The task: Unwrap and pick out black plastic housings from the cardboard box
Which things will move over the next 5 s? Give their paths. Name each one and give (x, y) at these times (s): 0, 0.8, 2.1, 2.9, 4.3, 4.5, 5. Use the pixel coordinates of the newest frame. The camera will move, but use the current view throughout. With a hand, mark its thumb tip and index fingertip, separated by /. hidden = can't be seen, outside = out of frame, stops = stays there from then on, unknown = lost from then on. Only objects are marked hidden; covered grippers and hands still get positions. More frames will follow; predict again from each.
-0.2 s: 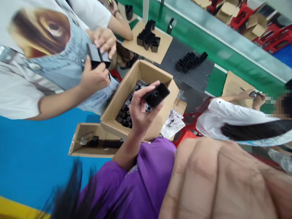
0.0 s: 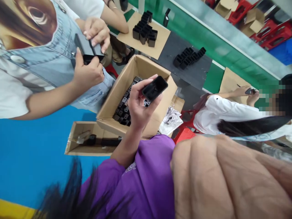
black plastic housing: (155, 88) (118, 83) (119, 94) (128, 95) (126, 88) (128, 86) (127, 84)
left hand: (166, 97)/(154, 82) (127, 88)/(117, 79) (123, 96)/(119, 88) (126, 98)/(125, 86) (130, 95)/(123, 87) (130, 93)/(123, 86) (129, 90)/(123, 84)

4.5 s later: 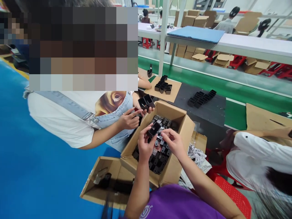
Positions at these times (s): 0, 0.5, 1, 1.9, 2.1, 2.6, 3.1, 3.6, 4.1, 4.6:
black plastic housing: (154, 129) (154, 128) (153, 127) (152, 131) (152, 131) (155, 130) (155, 131) (152, 128) (152, 124) (151, 122)
left hand: (156, 135)/(151, 129) (155, 133)/(150, 127) (155, 131)/(151, 126) (152, 134)/(152, 126) (152, 134)/(152, 127) (154, 134)/(154, 127) (156, 136)/(155, 130) (152, 131)/(150, 125) (149, 124)/(148, 120) (148, 121)/(148, 117)
right hand: (161, 134)/(161, 135) (157, 129)/(159, 132) (156, 129)/(160, 135) (166, 155)/(164, 153) (169, 156)/(165, 152) (173, 153)/(174, 143) (172, 154)/(173, 144) (172, 154)/(173, 144) (173, 151)/(174, 142) (174, 148)/(174, 140)

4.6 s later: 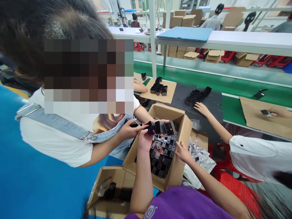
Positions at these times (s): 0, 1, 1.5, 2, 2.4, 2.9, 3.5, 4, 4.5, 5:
black plastic housing: (150, 128) (150, 114) (151, 112) (149, 102) stops
left hand: (147, 128)/(146, 124) (146, 121)/(145, 115) (150, 121)/(147, 116) (160, 152)/(158, 150) (169, 188)/(163, 191) (168, 185)/(163, 189) (165, 182)/(161, 185) (165, 180)/(161, 183) unknown
right hand: (176, 151)/(176, 142) (177, 152)/(176, 142) (176, 154)/(175, 144) (178, 157)/(175, 146) (184, 163)/(176, 148) (184, 163)/(176, 148) (183, 161)/(174, 146) (183, 159)/(174, 145) (182, 150)/(176, 141) (177, 146)/(174, 147)

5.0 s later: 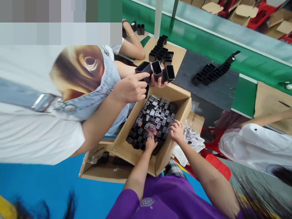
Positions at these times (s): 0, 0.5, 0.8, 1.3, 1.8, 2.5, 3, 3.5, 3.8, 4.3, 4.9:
bunch of black plastic housings: hidden hidden hidden hidden (150, 137) (147, 139) (150, 138) (147, 137) (146, 151) (152, 164) (156, 171)
left hand: (156, 142)/(154, 138) (164, 136)/(158, 131) (159, 135)/(157, 130) (157, 132)/(158, 130) (150, 137)/(151, 135) (143, 137)/(145, 135) (154, 142)/(148, 132) (150, 139)/(145, 135) (145, 148)/(144, 144) (149, 161)/(147, 156) (156, 170)/(149, 162)
right hand: (171, 130)/(168, 129) (171, 131)/(167, 129) (171, 132)/(167, 130) (170, 132)/(169, 134) (158, 127)/(160, 125) (158, 126)/(158, 126) (153, 134)/(154, 134) (150, 141)/(152, 141) (146, 157)/(142, 150) (152, 172)/(144, 157) (158, 181)/(148, 162)

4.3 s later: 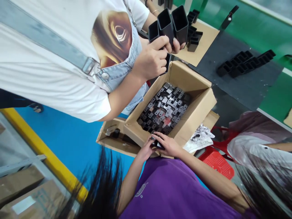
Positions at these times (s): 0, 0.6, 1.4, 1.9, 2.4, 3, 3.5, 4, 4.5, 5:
bunch of black plastic housings: (157, 143) (160, 148) (158, 155) (148, 163) (150, 183) (141, 168) (152, 130) (172, 111) (169, 116) (168, 107)
left hand: (155, 140)/(154, 136) (161, 148)/(155, 141) (158, 154)/(159, 153) (147, 163)/(147, 159) (155, 189)/(155, 182) (141, 168)/(138, 166) (147, 132)/(141, 128) (166, 114)/(156, 104) (153, 108)/(171, 106) unknown
right hand: (157, 149)/(151, 135) (160, 157)/(155, 139) (158, 159)/(150, 145) (146, 136)/(144, 132) unknown

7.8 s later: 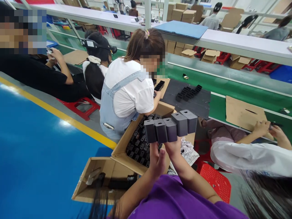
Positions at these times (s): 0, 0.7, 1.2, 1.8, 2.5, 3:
bunch of black plastic housings: (170, 127) (163, 123) (164, 124) (163, 133) (159, 139) (159, 145)
left hand: (161, 150)/(161, 132) (151, 135)/(156, 131) (147, 132)/(144, 127) (158, 144)/(142, 130) (160, 148)/(134, 141) (164, 154)/(135, 152)

